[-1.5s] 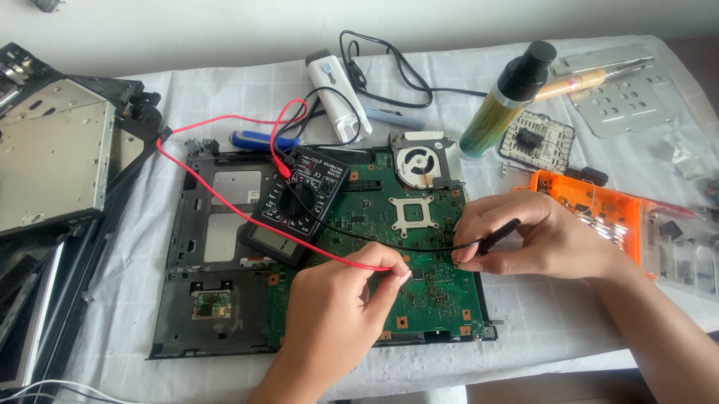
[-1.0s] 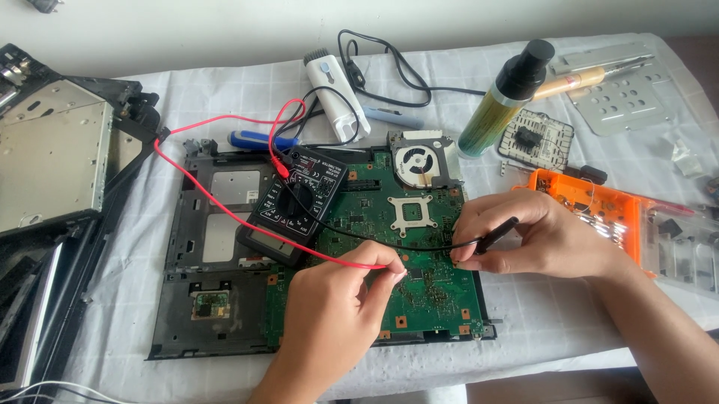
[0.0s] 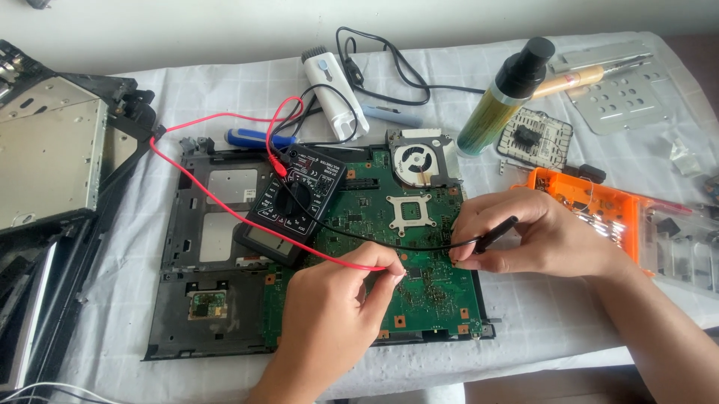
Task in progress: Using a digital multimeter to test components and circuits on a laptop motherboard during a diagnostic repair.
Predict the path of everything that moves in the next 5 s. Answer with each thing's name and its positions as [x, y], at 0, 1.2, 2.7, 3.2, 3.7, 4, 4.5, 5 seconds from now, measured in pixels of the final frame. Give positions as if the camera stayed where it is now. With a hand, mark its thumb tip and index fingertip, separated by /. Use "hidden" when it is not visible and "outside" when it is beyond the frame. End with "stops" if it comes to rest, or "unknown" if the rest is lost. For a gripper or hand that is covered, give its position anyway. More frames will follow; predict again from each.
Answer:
red multimeter test lead: [392, 269] [406, 294] [412, 287] [411, 288] [416, 293] [420, 300] stops
left hand: [393, 271]/[393, 281] [410, 297]/[418, 286] [414, 291]/[417, 290] [412, 293]/[415, 294] [423, 299]/[423, 301] [429, 303]/[428, 305] [422, 306]/[430, 308] [423, 309]/[430, 308]

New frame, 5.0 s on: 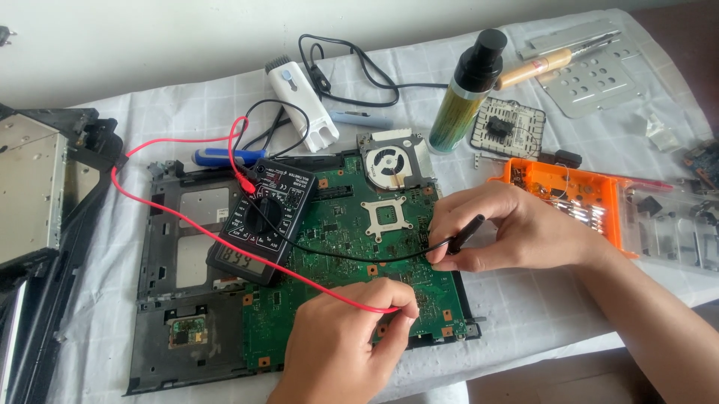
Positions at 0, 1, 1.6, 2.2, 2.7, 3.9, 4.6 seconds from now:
red multimeter test lead: [398, 310] [396, 294] [235, 221] [291, 233] [179, 75] [304, 169] [319, 140]
black multimeter probe: [463, 236] [454, 227] [459, 129] [376, 108] [380, 95] [378, 94] [374, 99]
black digital multimeter: [263, 219] [263, 219] [263, 219] [263, 219] [263, 219] [345, 240] [342, 232]
left hand: [402, 314]/[407, 313] [399, 295]/[403, 301] [242, 204]/[257, 178] [307, 263]/[296, 207] [196, 65]/[218, 40] [325, 158]/[338, 155] [331, 144]/[323, 142]
right hand: [442, 268]/[432, 261] [435, 257]/[426, 251] [446, 151]/[437, 145] [354, 114]/[350, 103] [366, 99]/[360, 78] [360, 99]/[355, 91] [358, 96]/[355, 88]

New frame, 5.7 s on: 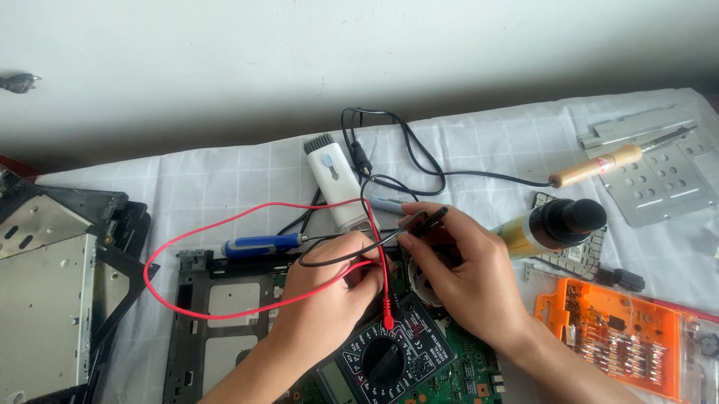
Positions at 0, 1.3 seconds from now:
right hand: [405, 239]/[403, 212] outside

